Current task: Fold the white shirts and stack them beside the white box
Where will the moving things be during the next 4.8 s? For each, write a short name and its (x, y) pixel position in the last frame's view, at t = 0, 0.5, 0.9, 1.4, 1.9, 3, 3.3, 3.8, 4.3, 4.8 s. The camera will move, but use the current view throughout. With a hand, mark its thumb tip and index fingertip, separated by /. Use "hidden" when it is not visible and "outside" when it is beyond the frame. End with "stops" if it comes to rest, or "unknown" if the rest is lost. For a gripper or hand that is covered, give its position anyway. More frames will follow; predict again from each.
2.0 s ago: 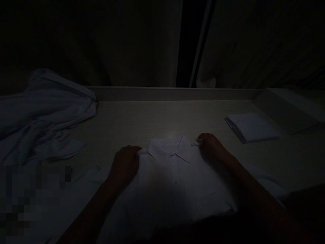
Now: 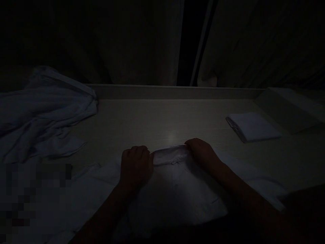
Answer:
left hand: (153, 155)/(151, 154) (161, 167)/(168, 163) (151, 156)/(153, 151) (155, 156)/(150, 144) (146, 148)/(146, 145) (149, 152)/(151, 143) (170, 171)/(171, 165) (169, 169)/(170, 155) (147, 151)/(144, 142) (145, 151)/(144, 150)
right hand: (187, 148)/(185, 148) (176, 161)/(168, 158) (189, 145)/(187, 144) (191, 141)/(187, 140) (189, 143)/(190, 146) (187, 147)/(185, 135) (193, 144)/(191, 141) (186, 147)/(184, 143) (190, 141)/(191, 143) (194, 143)/(193, 137)

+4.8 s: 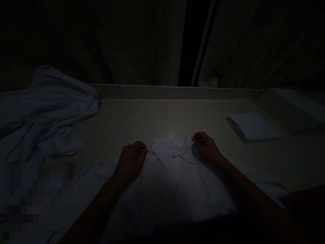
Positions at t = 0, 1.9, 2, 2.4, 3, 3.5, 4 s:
white collared button-up shirt: (176, 188) (168, 186) (168, 184) (171, 185) (174, 182) (184, 177) (187, 172)
left hand: (147, 151)/(146, 150) outside/(5, 159) (13, 168)/(16, 162) (137, 167)/(138, 150) (156, 163)/(152, 155) (196, 135)/(195, 135) (192, 121)/(191, 119)
right hand: (195, 144)/(194, 138) (167, 121)/(167, 121) (165, 123)/(166, 122) (186, 126)/(186, 119) (221, 148)/(220, 149) (228, 150)/(227, 149) (259, 156)/(257, 159)

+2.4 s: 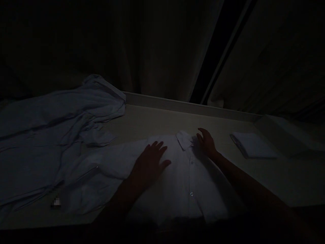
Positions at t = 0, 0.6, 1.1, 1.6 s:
white collared button-up shirt: (187, 181) (187, 181) (195, 179) (197, 175)
left hand: (164, 160)/(163, 148) (175, 161)/(171, 155) (206, 144)/(204, 144) (203, 132)/(201, 130)
right hand: (199, 135)/(198, 129) (226, 158)/(225, 159) (233, 159)/(231, 160) (259, 169)/(257, 172)

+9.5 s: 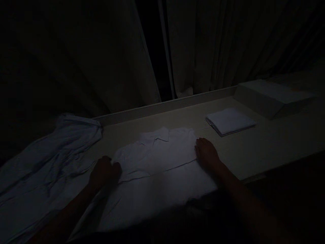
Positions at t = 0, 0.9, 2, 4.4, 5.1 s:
white collared button-up shirt: (160, 175) (168, 171) (168, 170) (146, 183) (159, 176)
right hand: (196, 147)/(197, 141) (189, 159)/(192, 148) (196, 161)/(198, 152) unknown

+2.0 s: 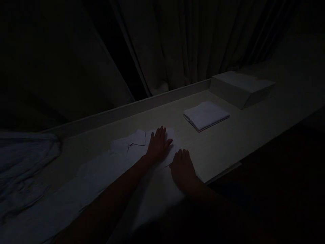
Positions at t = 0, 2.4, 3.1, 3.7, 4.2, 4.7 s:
white collared button-up shirt: (141, 182) (104, 209) (132, 190) (130, 191) (138, 185) (135, 188)
left hand: (171, 141)/(166, 130) (118, 202)/(115, 186) (99, 223)/(97, 211) (93, 225)/(92, 212) unknown

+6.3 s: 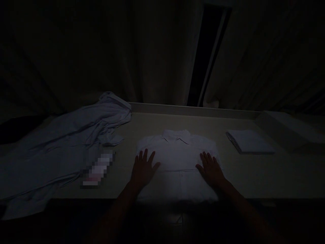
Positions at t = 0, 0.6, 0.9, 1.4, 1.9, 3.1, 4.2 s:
white collared button-up shirt: (178, 169) (176, 169) (173, 169) (170, 168) (175, 167) (178, 163) (179, 158)
left hand: (159, 164)/(154, 152) (158, 163)/(151, 151) (157, 164)/(151, 152) (156, 163)/(148, 150) (157, 163)/(147, 153) (161, 154)/(156, 143) (155, 181)/(145, 166)
right hand: (198, 166)/(202, 155) (139, 143)/(142, 140) (134, 145)/(140, 143) (133, 145)/(132, 140) (136, 147)/(135, 140) (202, 154)/(202, 146) (138, 163)/(137, 153)

